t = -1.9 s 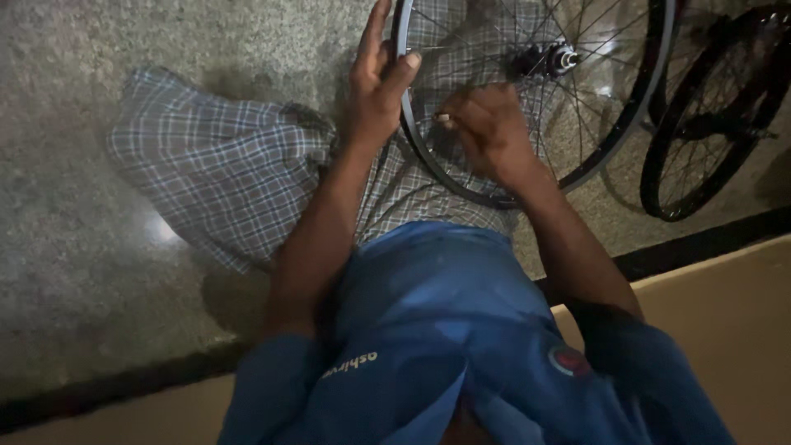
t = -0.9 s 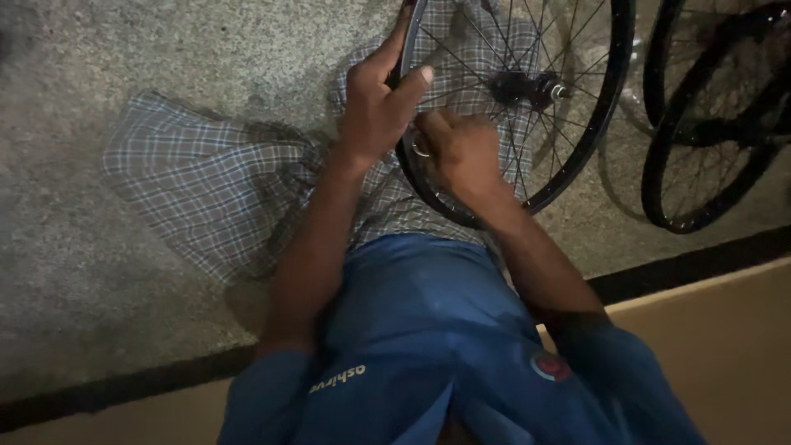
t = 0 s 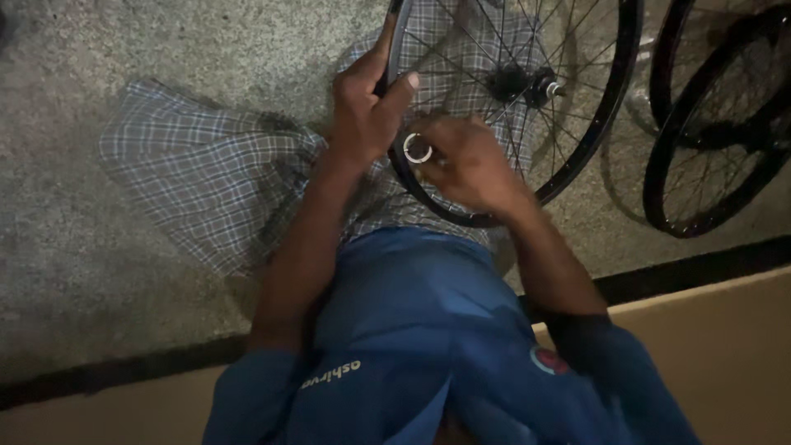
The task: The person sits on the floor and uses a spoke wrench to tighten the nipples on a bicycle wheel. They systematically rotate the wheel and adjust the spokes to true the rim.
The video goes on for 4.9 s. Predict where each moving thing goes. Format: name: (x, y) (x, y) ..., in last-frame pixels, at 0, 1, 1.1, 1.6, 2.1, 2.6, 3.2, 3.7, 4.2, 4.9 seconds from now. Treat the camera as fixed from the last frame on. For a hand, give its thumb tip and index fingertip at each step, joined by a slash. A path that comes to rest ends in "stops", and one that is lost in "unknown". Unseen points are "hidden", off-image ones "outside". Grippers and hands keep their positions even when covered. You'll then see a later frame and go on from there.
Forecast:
round metal spoke wrench: (418, 148) (412, 148) (415, 148) (410, 146) (415, 150) (420, 145) (424, 148) (417, 156) (404, 161) (424, 158)
left hand: (410, 80)/(390, 18) (402, 79)/(378, 20) (402, 79)/(378, 20) (399, 83)/(379, 29) (400, 83)/(381, 28) (405, 83)/(382, 24) (412, 81)/(386, 22) (407, 80)/(382, 28) (386, 72)/(363, 28) (405, 65)/(393, 16)
right hand: (422, 169)/(423, 148) (421, 169)/(409, 131) (418, 168)/(412, 134) (422, 171)/(414, 142) (420, 166)/(411, 140) (423, 157)/(428, 143) (422, 152)/(433, 142) (418, 159)/(417, 146) (411, 177)/(407, 153) (429, 167)/(427, 151)

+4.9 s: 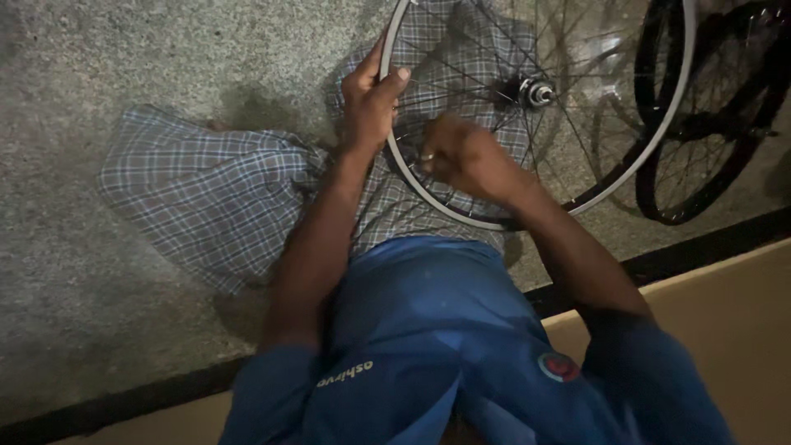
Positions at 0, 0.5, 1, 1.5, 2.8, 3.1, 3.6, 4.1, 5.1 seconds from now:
round metal spoke wrench: (425, 158) (420, 139) (410, 135) (404, 144) (406, 149) (405, 145) (403, 149) (405, 146) (424, 138)
left hand: (403, 70)/(389, 24) (403, 74)/(386, 28) (397, 74)/(380, 31) (396, 77)/(378, 35) (400, 81)/(382, 40) (397, 84)/(379, 45) (395, 83)/(381, 43) (396, 82)/(376, 45) (414, 83)/(400, 35)
right hand: (431, 166)/(428, 151) (433, 139)/(429, 128) (424, 147)/(409, 123) (413, 140)/(405, 127) (416, 150)/(407, 130) (415, 149)/(410, 130) (410, 148)/(403, 134) (418, 159)/(404, 134) (441, 156)/(438, 146)

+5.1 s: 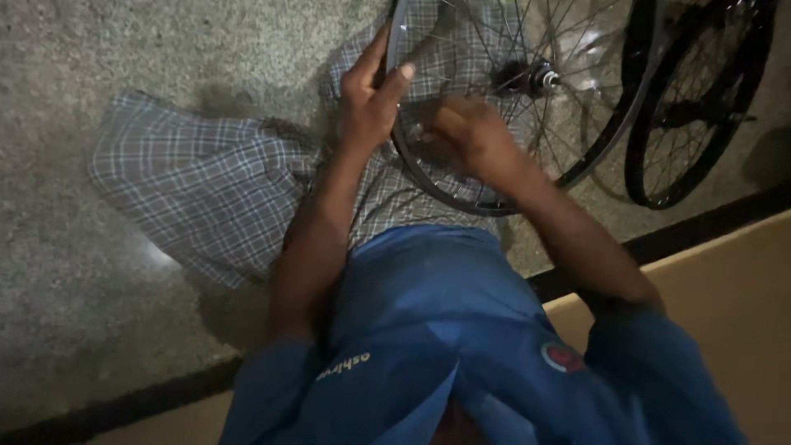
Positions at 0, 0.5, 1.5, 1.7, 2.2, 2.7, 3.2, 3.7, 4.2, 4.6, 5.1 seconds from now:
round metal spoke wrench: (418, 131) (418, 139) (411, 139) (415, 133) (410, 139) (412, 145) (419, 141) (405, 133) (397, 144) stops
left hand: (406, 76)/(389, 26) (410, 75)/(397, 18) (410, 63)/(387, 15) (410, 63)/(388, 11) (405, 68)/(383, 18) (413, 69)/(393, 15) (405, 66)/(380, 16) (400, 68)/(382, 18) (396, 82)/(371, 30) (390, 88)/(360, 37) (399, 78)/(370, 21)
right hand: (435, 148)/(431, 138) (423, 143)/(423, 124) (408, 136)/(410, 122) (427, 156)/(413, 123) (415, 142)/(420, 126) (411, 147)/(412, 130) (425, 146)/(423, 133) (407, 133)/(396, 119) (406, 146)/(402, 129) (421, 149)/(414, 131) (413, 141)/(407, 123)

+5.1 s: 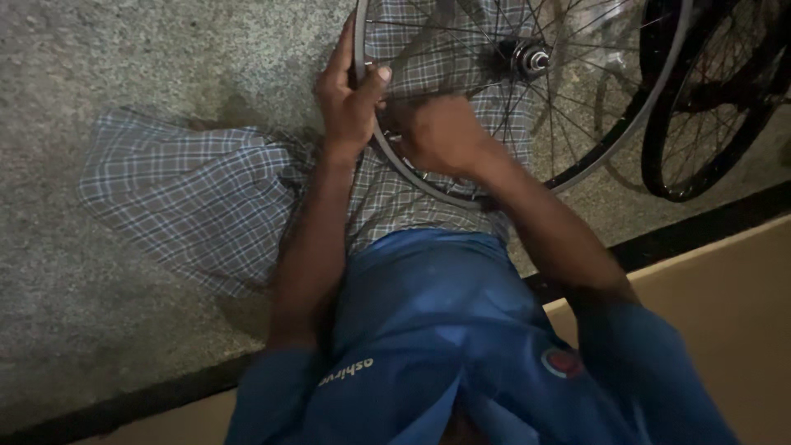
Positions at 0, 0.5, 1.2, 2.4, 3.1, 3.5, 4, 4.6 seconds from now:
black bicycle wheel with silver rim edge: (525, 58) (525, 63) (526, 63) (545, 26) (554, 32) (545, 30) (549, 24) (545, 36)
round metal spoke wrench: (394, 137) (402, 135) (400, 132) (412, 106) (418, 115) (413, 115) (415, 107) (419, 115)
left hand: (387, 71)/(355, 12) (385, 76)/(355, 16) (386, 78)/(350, 17) (398, 51)/outside (402, 48)/outside (398, 46)/outside (399, 43)/outside (399, 38)/outside
right hand: (406, 137)/(399, 118) (410, 151)/(404, 122) (410, 146)/(403, 123) (428, 120)/(408, 80) (425, 126)/(422, 112) (420, 116)/(432, 104) (427, 124)/(416, 91) (423, 137)/(424, 123)

